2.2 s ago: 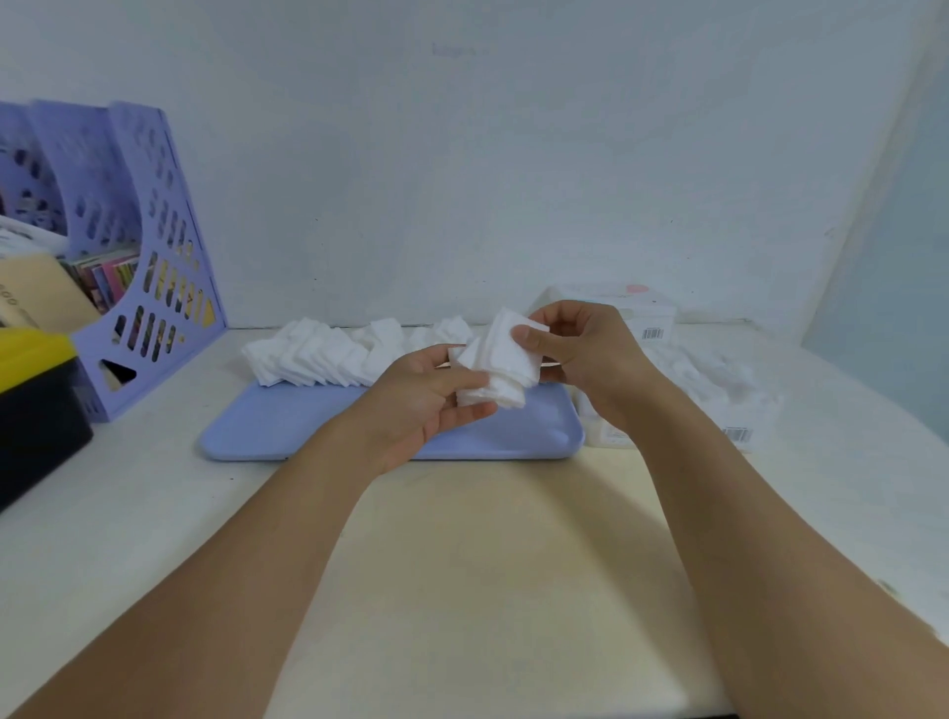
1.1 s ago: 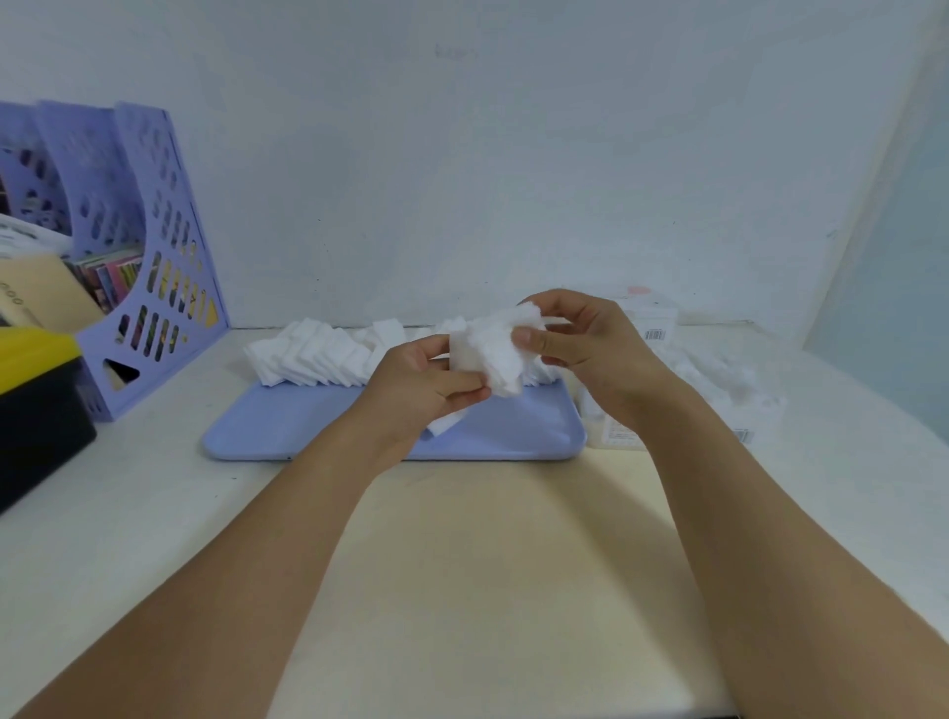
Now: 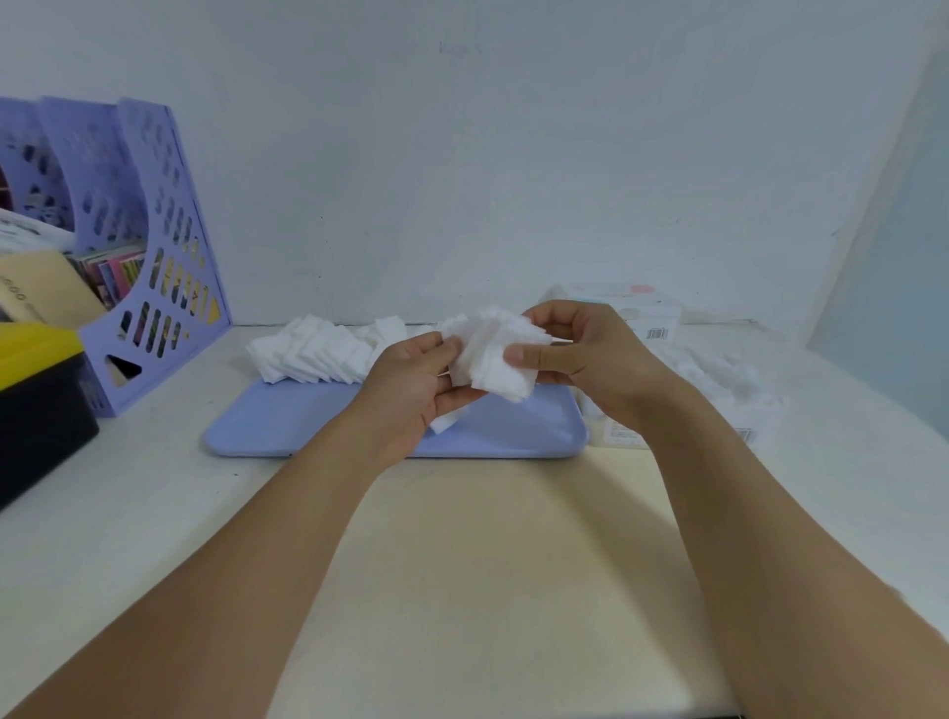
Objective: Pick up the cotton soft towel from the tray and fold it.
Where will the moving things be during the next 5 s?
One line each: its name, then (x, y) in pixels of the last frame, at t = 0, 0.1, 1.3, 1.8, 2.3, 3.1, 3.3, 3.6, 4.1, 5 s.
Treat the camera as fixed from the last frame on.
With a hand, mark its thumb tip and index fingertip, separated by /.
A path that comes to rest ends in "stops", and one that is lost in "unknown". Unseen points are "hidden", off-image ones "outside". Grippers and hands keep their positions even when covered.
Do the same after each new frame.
left hand: (458, 342)/(476, 337) (449, 338)/(467, 336) (460, 343)/(475, 341) (457, 344)/(476, 342) (454, 331)/(469, 330) (448, 330)/(467, 330) (462, 336)/(481, 343) (457, 334)/(450, 328) (465, 339)/(470, 334) (471, 332)/(473, 338)
right hand: (510, 358)/(515, 338) (519, 344)/(519, 327) (510, 356)/(515, 334) (511, 357)/(515, 329) (510, 355)/(518, 329) (514, 345)/(514, 323) (512, 348)/(515, 328) (519, 336)/(520, 316) (508, 361)/(502, 333) (520, 348)/(511, 334)

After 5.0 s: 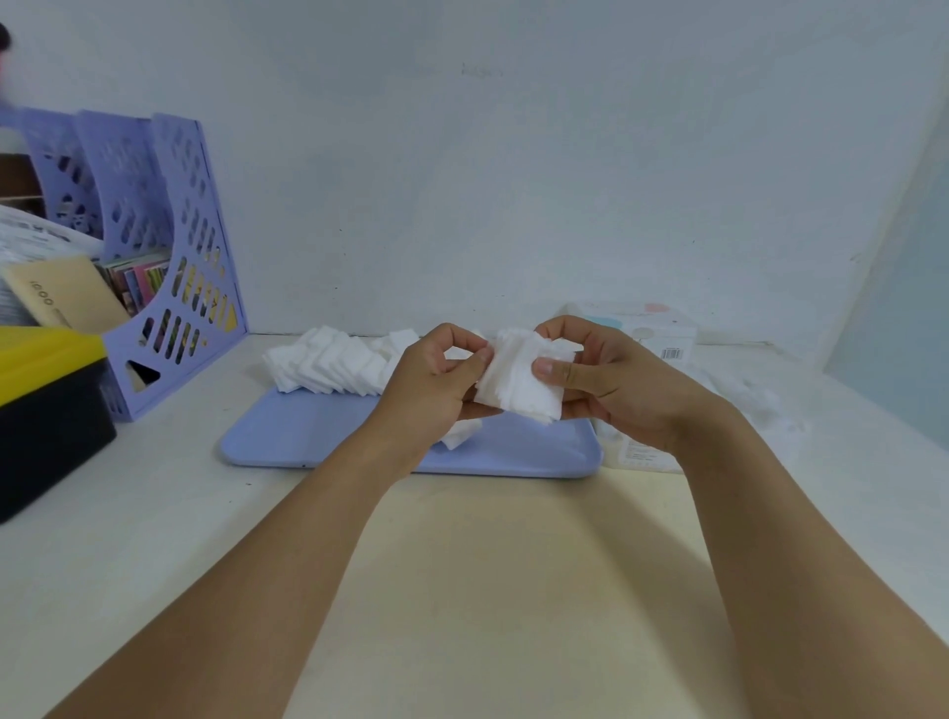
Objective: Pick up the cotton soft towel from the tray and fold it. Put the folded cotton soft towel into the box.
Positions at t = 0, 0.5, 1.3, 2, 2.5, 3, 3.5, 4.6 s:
stack of white cotton pads: (522, 375) (521, 383) (512, 382) (513, 386) (518, 375) (528, 385) (659, 411) (628, 385)
left hand: (488, 349)/(490, 355) (492, 356)/(497, 366) (493, 356)/(505, 352) (488, 352)/(498, 368) (512, 372)/(529, 362) (532, 391)/(507, 337) (623, 471)/(637, 398) (617, 450)/(633, 400)
right hand: (537, 367)/(528, 352) (525, 378)/(511, 341) (528, 379)/(512, 352) (526, 378)/(514, 351) (514, 328)/(507, 303) (522, 388)/(523, 377) (639, 398)/(675, 401) (620, 416)/(642, 364)

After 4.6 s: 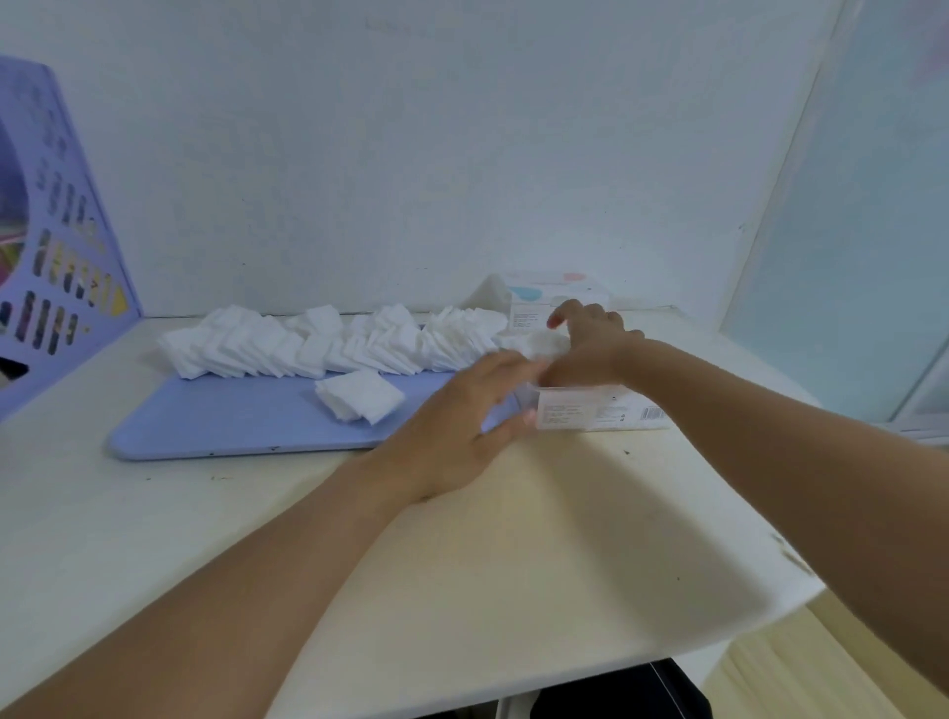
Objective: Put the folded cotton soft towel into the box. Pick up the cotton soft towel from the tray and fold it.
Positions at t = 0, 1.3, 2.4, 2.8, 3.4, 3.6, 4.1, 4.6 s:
stack of white cotton pads: (359, 396) (390, 343) (391, 334) (393, 344) (399, 370) (400, 361) (407, 359) (395, 332)
left hand: (532, 410)/(546, 363) (391, 329)/(399, 326) (425, 363)/(412, 320) (427, 375)/(405, 338) (410, 370)/(432, 347) (410, 364)/(428, 346) (416, 347)/(437, 335) (403, 321)/(441, 321)
right hand: (538, 380)/(558, 330) (426, 351)/(430, 340) (425, 332)/(427, 328) (423, 347)/(426, 333) (411, 360)/(425, 371) (411, 348)/(435, 360) (390, 320)/(416, 330) (364, 374)/(393, 272)

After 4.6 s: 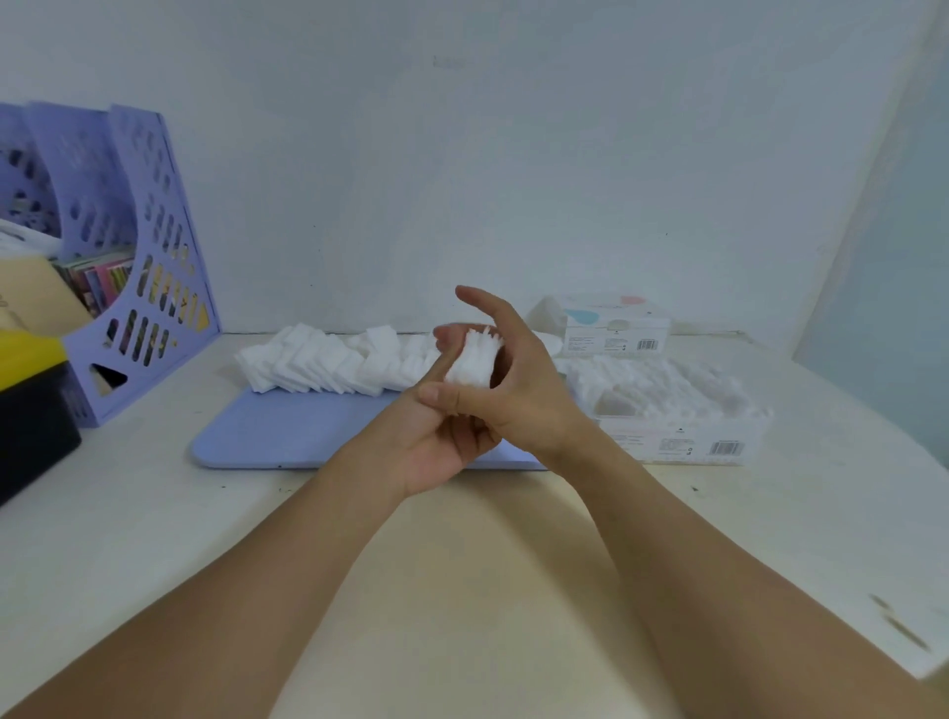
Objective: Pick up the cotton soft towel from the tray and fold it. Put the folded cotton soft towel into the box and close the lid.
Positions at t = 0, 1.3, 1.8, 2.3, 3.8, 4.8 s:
stack of white cotton pads: (474, 362) (488, 376) (623, 353) (634, 406) hidden hidden
left hand: (464, 344)/(503, 345) (474, 354)/(469, 316) (566, 415)/(571, 356) (596, 458)/(613, 396) (634, 387)/(589, 345) (654, 351)/(613, 325)
right hand: (426, 396)/(457, 297) (474, 358)/(481, 381) (614, 332)/(642, 352) (614, 401)/(642, 396) (667, 323)/(668, 309) (746, 319)/(733, 332)

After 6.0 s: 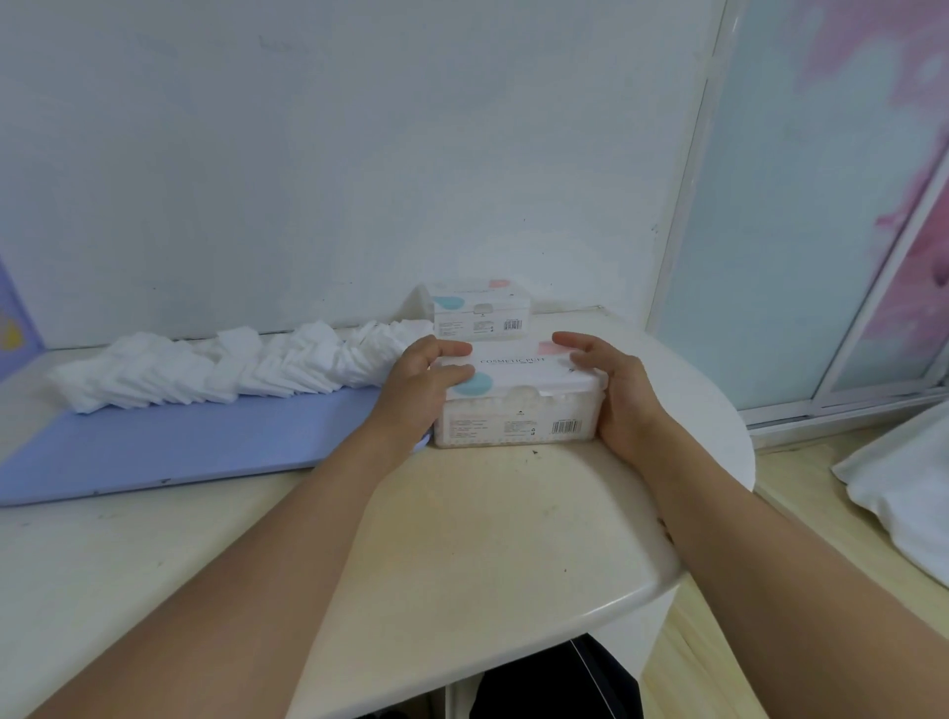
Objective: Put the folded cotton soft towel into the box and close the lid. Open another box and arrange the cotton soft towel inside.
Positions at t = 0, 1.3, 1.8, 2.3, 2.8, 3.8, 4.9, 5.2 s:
plastic box with pastel-printed lid: (517, 394) (518, 397) (517, 395) (512, 390) (504, 390) (585, 317) (536, 304) (536, 304)
plastic box with pastel-printed lid: (477, 310) (477, 310) (477, 310) (477, 310) (477, 310) (477, 310) (464, 346) (485, 381)
left hand: (475, 370)/(477, 353) (497, 365)/(480, 347) (496, 420)/(484, 355) (502, 393)/(477, 348) (499, 387)/(466, 342) (472, 374)/(474, 373) (407, 390)/(407, 385) (432, 429)/(412, 417)
right hand: (570, 358)/(549, 343) (567, 359)/(547, 338) (544, 395)/(542, 352) (526, 397)/(532, 350) (525, 394)/(525, 349) (553, 331)/(571, 301) (481, 349)/(494, 342) (507, 379)/(518, 362)

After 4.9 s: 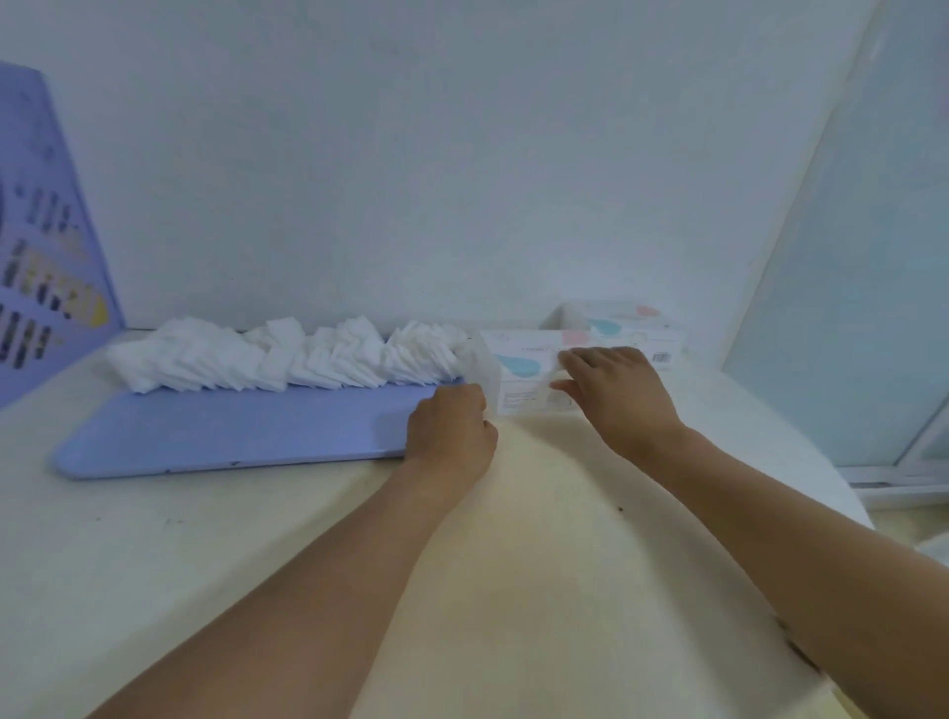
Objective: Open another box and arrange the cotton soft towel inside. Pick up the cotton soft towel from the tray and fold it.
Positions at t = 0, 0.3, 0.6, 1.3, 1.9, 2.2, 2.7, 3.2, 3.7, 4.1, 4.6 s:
plastic box with pastel-printed lid: (537, 374) (564, 420) (590, 448) (592, 451) (646, 450) stops
stack of white cotton pads: (424, 354) (424, 354) (424, 354) (424, 354) (428, 392) (435, 396) (425, 394) (421, 401) (420, 401) (424, 397) (410, 397)
left hand: (478, 418)/(477, 411) (506, 467)/(484, 450) (545, 457)/(508, 386) (540, 466)/(535, 407) (388, 403)/(394, 403) (421, 415)/(416, 397) (422, 422)/(398, 380) (410, 437)/(418, 397) (410, 436)/(423, 382) (414, 440)/(433, 395) (395, 348)/(448, 379)
right hand: (561, 382)/(574, 374) (595, 423)/(607, 404) (626, 376)/(630, 365) (601, 413)/(647, 462) (430, 412)/(439, 361) (442, 414)/(443, 374) (427, 412)/(448, 356) (398, 417)/(442, 366) (415, 374)/(445, 358) (438, 383)/(459, 372) (423, 380)/(409, 361)

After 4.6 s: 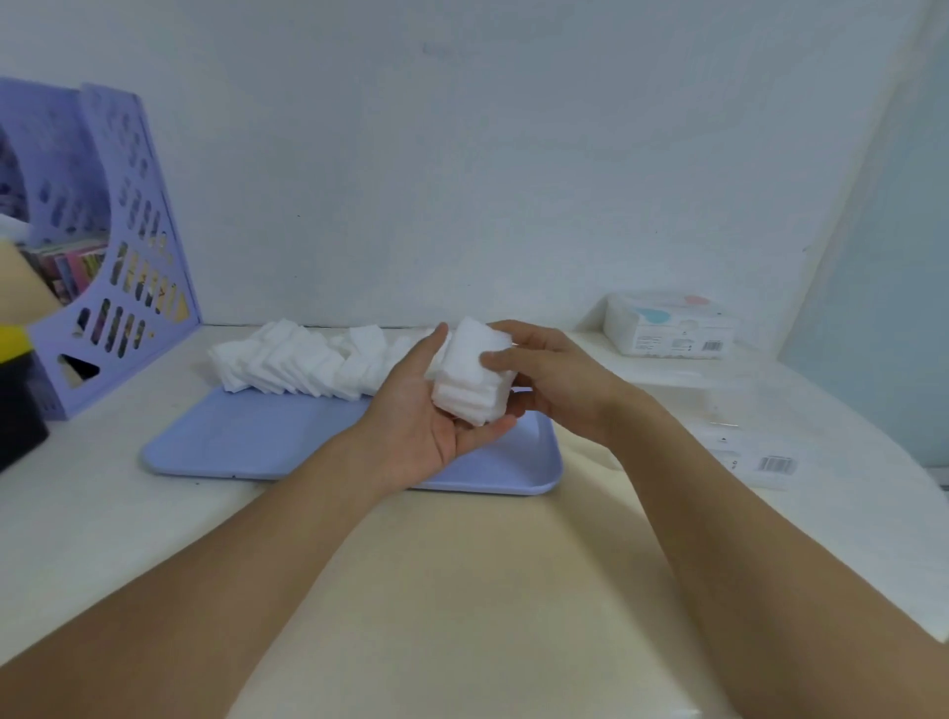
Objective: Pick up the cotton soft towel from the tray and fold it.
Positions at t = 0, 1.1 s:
left hand: (456, 329)/(504, 360) (466, 363)/(491, 370)
right hand: (482, 360)/(467, 343) (494, 351)/(490, 343)

